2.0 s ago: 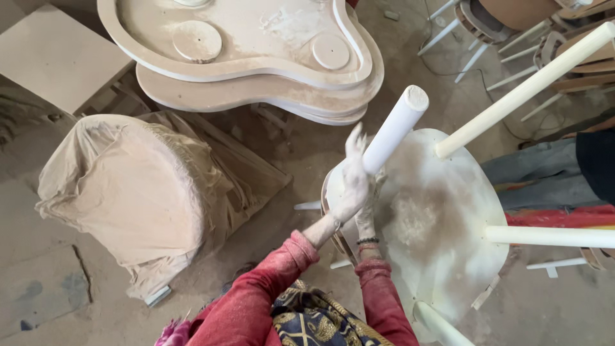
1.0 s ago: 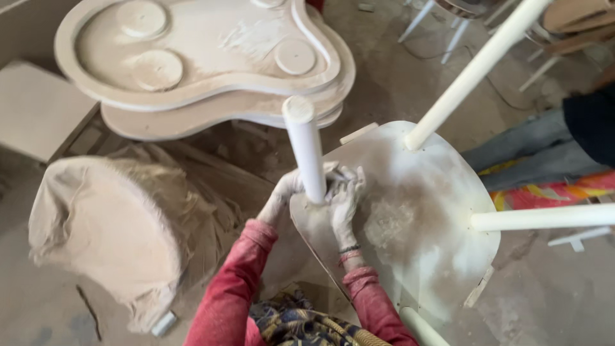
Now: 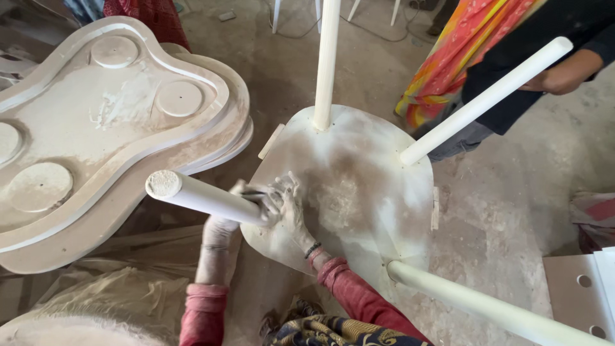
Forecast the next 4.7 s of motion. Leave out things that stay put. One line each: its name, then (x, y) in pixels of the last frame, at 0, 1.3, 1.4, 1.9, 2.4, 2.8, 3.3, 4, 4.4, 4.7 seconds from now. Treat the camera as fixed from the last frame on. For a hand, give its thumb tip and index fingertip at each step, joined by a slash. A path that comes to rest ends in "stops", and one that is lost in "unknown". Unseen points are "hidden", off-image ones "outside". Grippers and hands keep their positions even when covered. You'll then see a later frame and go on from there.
small folded piece of sandpaper: (253, 196) (272, 192) (269, 192) (242, 194) (194, 197) (271, 193) (250, 179) (185, 134) (233, 184) (215, 164)
left hand: (245, 173)/(278, 187) (261, 197)/(269, 186) (255, 192)/(267, 182) (230, 183)/(264, 178) (155, 166)/(233, 160) (266, 191)/(272, 183) (209, 187)/(220, 158) (212, 140)/(148, 122) (249, 171)/(212, 162) (233, 143)/(151, 151)
right hand: (290, 188)/(291, 171) (287, 187)/(285, 173) (289, 183)/(283, 172) (285, 187)/(276, 178) (291, 186)/(289, 172) (295, 188)/(297, 172) (292, 184)/(294, 168) (285, 182)/(285, 166) (279, 187)/(281, 169) (278, 189)/(278, 172)

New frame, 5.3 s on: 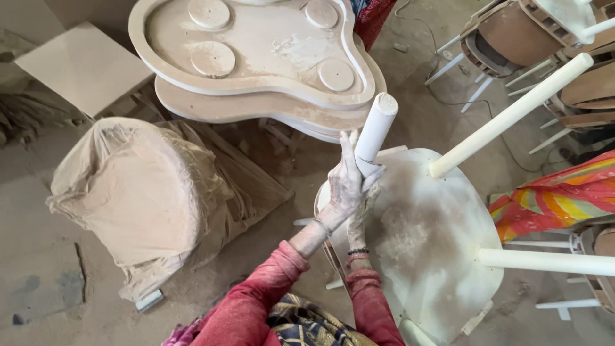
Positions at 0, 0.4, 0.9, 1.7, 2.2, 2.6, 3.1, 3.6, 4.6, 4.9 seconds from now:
small folded piece of sandpaper: (367, 167) (377, 126) (380, 127) hidden hidden (316, 219) (328, 214) (346, 165) (336, 180) (338, 163)
left hand: (390, 162)/(343, 118) (396, 138)/(365, 91) (405, 145)/(370, 86) (368, 148)/(359, 123) (356, 180)/(348, 171) (315, 208)/(312, 207) (314, 204)/(315, 205) (419, 79)/(420, 88) (412, 90)/(418, 97) (411, 92)/(416, 99)
right hand: (366, 184)/(373, 173) (366, 182)/(374, 170) (368, 181)/(382, 175) (369, 182)/(378, 172) (373, 187)/(382, 179) (319, 234)/(327, 222) (333, 221)/(334, 215) (362, 181)/(368, 181) (355, 189)/(361, 190) (358, 185)/(358, 180)

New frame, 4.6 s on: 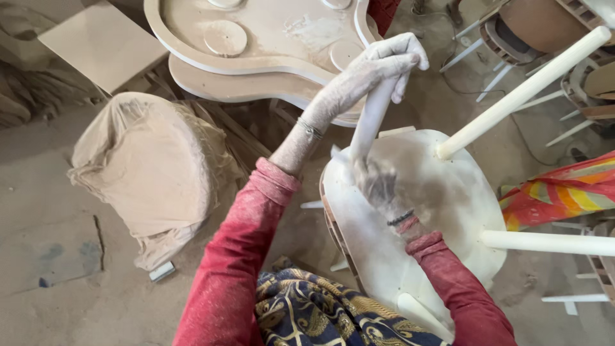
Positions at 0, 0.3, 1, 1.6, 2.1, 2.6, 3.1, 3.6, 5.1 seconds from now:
small folded piece of sandpaper: (341, 157) (344, 140) (340, 166) (340, 155) (344, 128) (339, 146) (345, 183) (351, 183) (349, 128)
left hand: (416, 57)/(423, 66) (415, 60)/(420, 68) (405, 59)/(409, 67) stops
right hand: (359, 166)/(365, 167) (364, 162)/(363, 158) (347, 174)/(350, 171) (347, 165)/(349, 168) (353, 146)/(358, 155) (350, 160)/(354, 162) (343, 176)/(347, 181) (353, 171)/(358, 178) (362, 146)/(370, 150)

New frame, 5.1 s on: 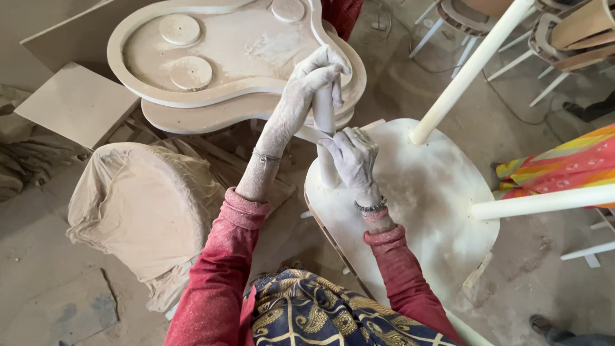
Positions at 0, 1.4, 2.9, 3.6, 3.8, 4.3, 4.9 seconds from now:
small folded piece of sandpaper: (314, 136) (312, 210) (307, 201) (329, 179) (337, 184) (337, 182) (332, 185)
left hand: (335, 68)/(343, 73) (303, 193)/(309, 193) (263, 219)/(262, 212) (313, 170)/(309, 151) (326, 173)/(314, 154) (338, 163)/(306, 153) (317, 161)/(312, 153)
right hand: (330, 150)/(339, 152) (323, 220)/(322, 214) (317, 207)/(318, 205) (375, 203)/(376, 197) (373, 206)/(371, 205) (367, 205)/(366, 203) (368, 208)/(366, 207)

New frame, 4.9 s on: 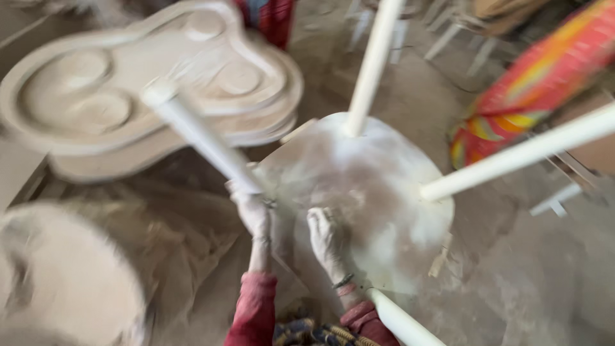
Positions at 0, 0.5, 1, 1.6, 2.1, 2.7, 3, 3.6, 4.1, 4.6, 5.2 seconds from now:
small folded piece of sandpaper: (268, 202) (260, 177) (278, 203) (276, 193) (274, 198) (272, 203) (271, 206) (268, 206) (251, 178) (248, 184) (275, 193)
left hand: (245, 180)/(238, 172) (212, 153)/(226, 137) (239, 186)/(238, 172) (268, 165)/(222, 171) (249, 125)/(186, 134) (212, 106)/(174, 89) (243, 176)/(251, 169) (243, 171)/(260, 161) (214, 134)/(229, 112) (205, 140)/(220, 117) (239, 179)/(222, 162)

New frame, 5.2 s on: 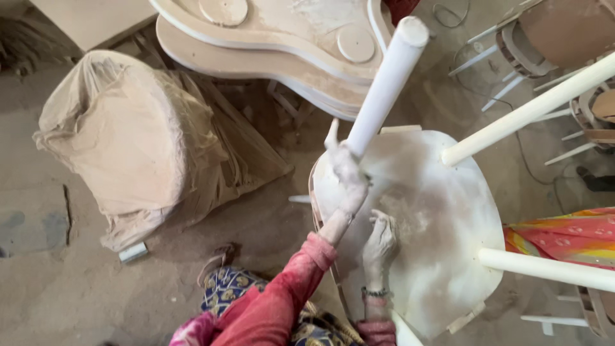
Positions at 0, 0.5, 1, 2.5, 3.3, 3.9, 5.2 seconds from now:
small folded piece of sandpaper: (366, 178) (353, 181) (338, 154) (358, 205) (356, 178) (359, 174) (369, 148)
left hand: (343, 146)/(333, 121) (339, 152)/(341, 132) (365, 122)/(377, 127) (377, 106)/(369, 45) (434, 57)/(415, 63) (430, 59)/(414, 62) (451, 5)/(443, 33)
right hand: (384, 219)/(374, 213) (380, 217)/(373, 210) (379, 218)/(371, 211) (355, 206)/(357, 203) (348, 182)/(347, 177) (347, 178)/(349, 173) (375, 141)/(356, 133)

